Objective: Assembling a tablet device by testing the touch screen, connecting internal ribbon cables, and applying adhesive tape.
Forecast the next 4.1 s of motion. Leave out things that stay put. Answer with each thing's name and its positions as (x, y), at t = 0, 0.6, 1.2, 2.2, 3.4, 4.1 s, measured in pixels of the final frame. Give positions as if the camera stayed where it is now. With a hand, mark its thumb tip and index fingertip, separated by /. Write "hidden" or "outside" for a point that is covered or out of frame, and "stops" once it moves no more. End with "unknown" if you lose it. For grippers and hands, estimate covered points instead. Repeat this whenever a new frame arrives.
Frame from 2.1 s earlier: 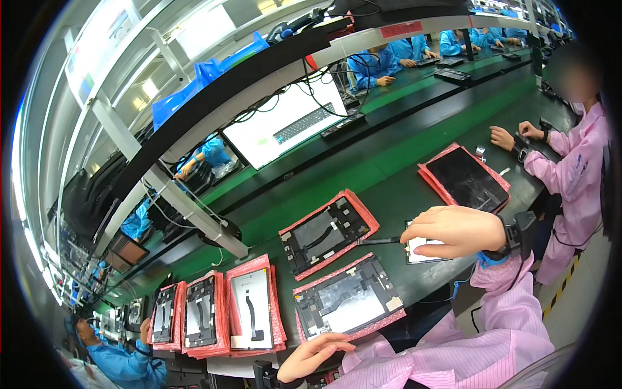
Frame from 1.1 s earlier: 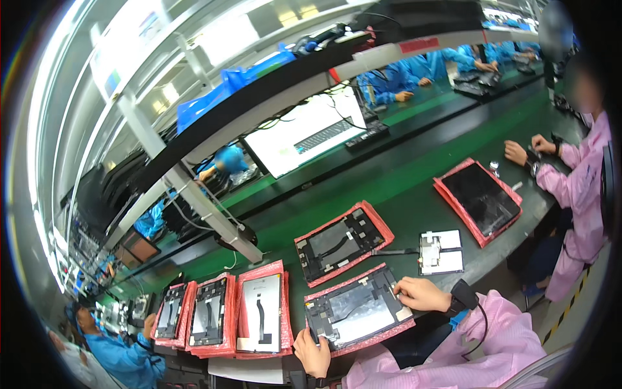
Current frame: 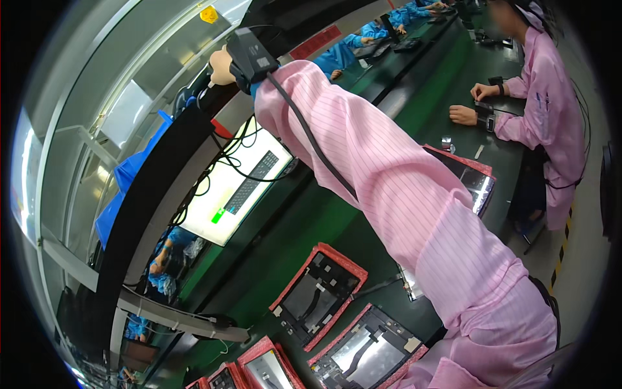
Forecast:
white tape roll: hidden (210, 76) (205, 71) (387, 225) (279, 308) (268, 313)
left hand: outside outside outside (311, 371)/(305, 352) (296, 326)/(283, 301) (274, 331)/(265, 298)
right hand: (219, 71)/(223, 68) (214, 64)/(216, 66) (197, 51)/(199, 53) (415, 152)/(383, 186) (298, 315)/(280, 306) (298, 319)/(276, 298)

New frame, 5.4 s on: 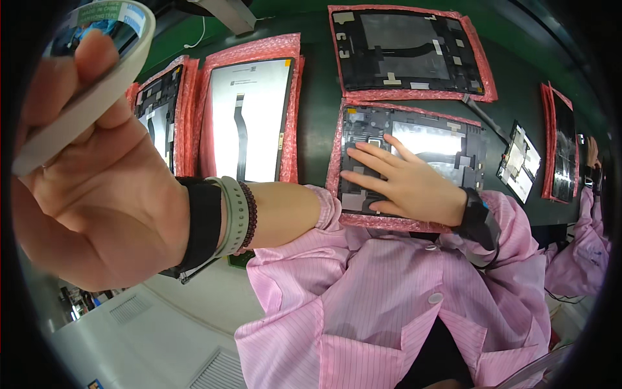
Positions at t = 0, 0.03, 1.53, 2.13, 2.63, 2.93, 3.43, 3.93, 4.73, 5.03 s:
white tape roll: (87, 83) (86, 83) (527, 60) (534, 80) (547, 67) (548, 65) (544, 34) (494, 12) (494, 4) outside
right hand: (374, 211)/(347, 176) (372, 212)/(345, 179) (552, 54)/(519, 16) (545, 61)/(517, 29) (564, 65)/(540, 16) (560, 64)/(537, 18) unknown

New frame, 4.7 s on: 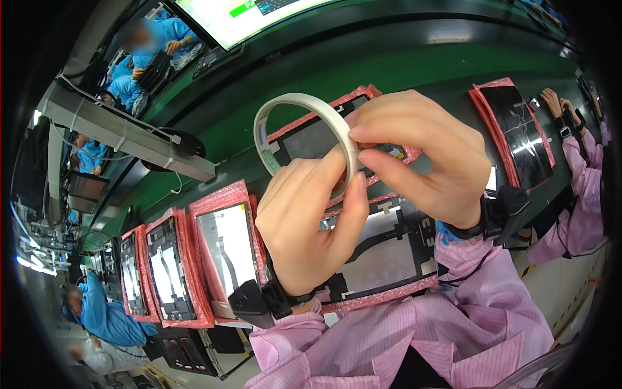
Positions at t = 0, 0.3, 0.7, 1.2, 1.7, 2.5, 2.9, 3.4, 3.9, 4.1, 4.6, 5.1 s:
white tape roll: (304, 146) (295, 147) (306, 143) (342, 159) (341, 188) (329, 132) (342, 144) (361, 139) (355, 147) (357, 158) (376, 196) (385, 200)
left hand: (355, 179)/(351, 147) (345, 166)/(340, 139) (332, 180)/(334, 162) (338, 175)/(346, 146) (367, 177)/(362, 172) (360, 163)/(365, 158) (341, 163)/(338, 147) (350, 162)/(367, 140) (359, 159)/(366, 140) (369, 159)/(373, 145) (394, 167)/(388, 142) (381, 229)/(397, 154)
right hand: (369, 158)/(363, 128) (363, 142)/(358, 129) (373, 144)/(373, 136) (376, 180)/(367, 173) (386, 180)/(380, 169) (369, 150)/(367, 155) (390, 103)/(379, 106) (443, 125)/(431, 143) (375, 162)/(380, 154) (384, 159)/(386, 151) (404, 159)/(404, 155) (426, 164)/(428, 162)

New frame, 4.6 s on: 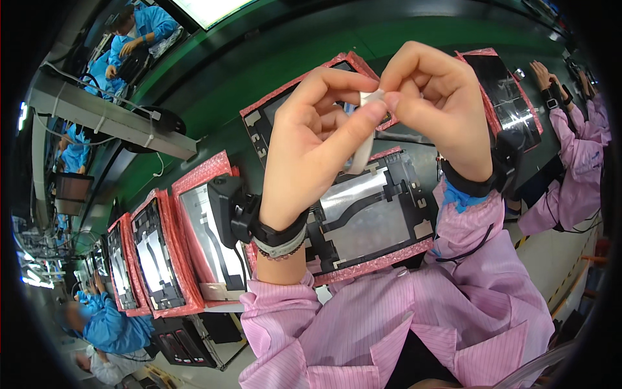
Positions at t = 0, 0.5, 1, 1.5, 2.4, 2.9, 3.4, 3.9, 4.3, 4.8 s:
white tape roll: (362, 141) (371, 141) (366, 111) (358, 110) (297, 120) (311, 100) (339, 68) hidden hidden hidden
short strip of white tape: hidden (401, 111) (394, 107) (395, 92) hidden hidden hidden hidden hidden hidden
left hand: (378, 107)/(370, 87) (370, 173)/(380, 95) (368, 120)/(380, 116) (369, 113)/(372, 106) (338, 122)/(333, 108) (349, 101)/(342, 79) (330, 90)/(334, 83) unknown
right hand: (388, 99)/(388, 95) (412, 100)/(413, 99) (412, 90)/(409, 89) (424, 80)/(418, 76) (357, 111)/(359, 101) (362, 86)/(363, 85) (421, 60)/(413, 65) (437, 84)/(434, 97) stops

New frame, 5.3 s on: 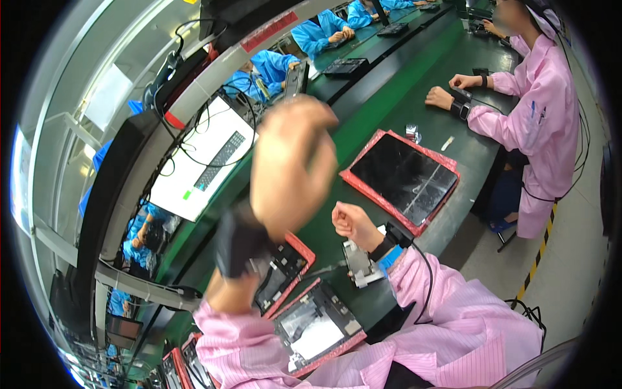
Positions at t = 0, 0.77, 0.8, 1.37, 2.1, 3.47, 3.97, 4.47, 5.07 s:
short strip of white tape: hidden (323, 361) (323, 362) (303, 353) (300, 339) stops
left hand: (322, 140)/(328, 118) (319, 364)/(319, 358) (318, 366)/(320, 361) (307, 356)/(305, 356) (311, 351)/(298, 340) stops
right hand: (339, 203)/(337, 218) (326, 364)/(314, 346) (327, 367)/(315, 349) (305, 356)/(297, 349) (302, 334)/(302, 330) (301, 335)/(303, 329) (300, 337)/(303, 330) (301, 335)/(302, 330) (306, 340)/(289, 327)

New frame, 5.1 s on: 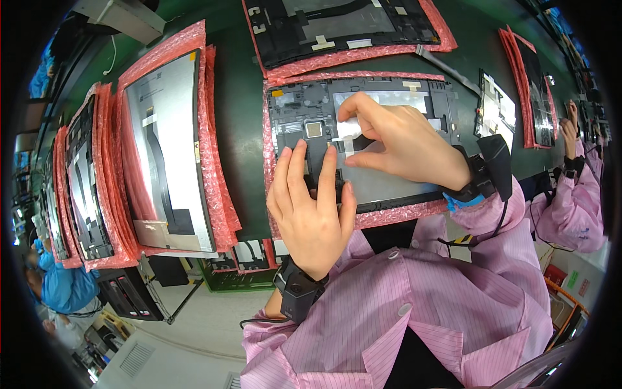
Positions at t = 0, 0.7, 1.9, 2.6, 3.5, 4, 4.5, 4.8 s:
right hand: (353, 158)/(347, 115) (359, 113)/(364, 104) (479, 154)/(482, 143) (487, 207)/(488, 205) (418, 260)/(415, 255) (382, 268)/(377, 257) (366, 273)/(356, 261) (364, 270)/(361, 260)

